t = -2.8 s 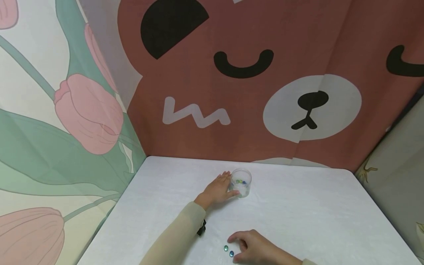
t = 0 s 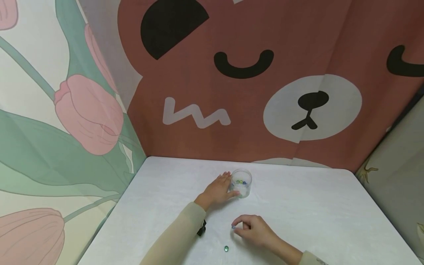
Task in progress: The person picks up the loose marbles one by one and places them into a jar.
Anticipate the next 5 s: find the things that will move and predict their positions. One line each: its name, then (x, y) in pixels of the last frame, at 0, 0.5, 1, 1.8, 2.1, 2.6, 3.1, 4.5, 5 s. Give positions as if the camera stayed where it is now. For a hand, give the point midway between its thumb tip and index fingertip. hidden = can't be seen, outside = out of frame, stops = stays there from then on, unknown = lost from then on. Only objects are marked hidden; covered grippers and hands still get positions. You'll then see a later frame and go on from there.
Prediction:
blue glass marble: (233, 227) (235, 219) (237, 210) (241, 194) (242, 191) (244, 184) (244, 181) hidden hidden
right hand: (234, 230) (236, 221) (238, 212) (243, 196) (244, 192) (246, 185) (246, 181) stops

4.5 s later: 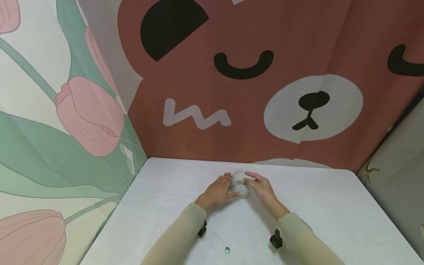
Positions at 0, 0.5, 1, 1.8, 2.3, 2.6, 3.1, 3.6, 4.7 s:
right hand: (247, 177) (247, 178) (245, 189) (239, 215) (235, 230) (232, 241) (227, 249) stops

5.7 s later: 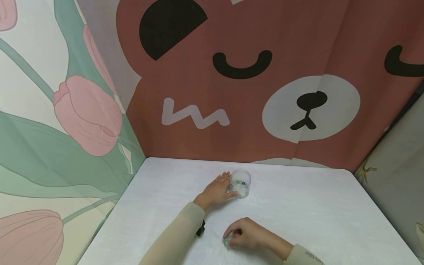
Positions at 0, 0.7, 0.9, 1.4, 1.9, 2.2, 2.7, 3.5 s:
green glass marble: (227, 241) (229, 229) (231, 222) (235, 205) (237, 196) (239, 193) (241, 186) (242, 181)
right hand: (228, 244) (231, 231) (232, 224) (236, 207) (238, 197) (239, 193) (241, 185) (243, 180)

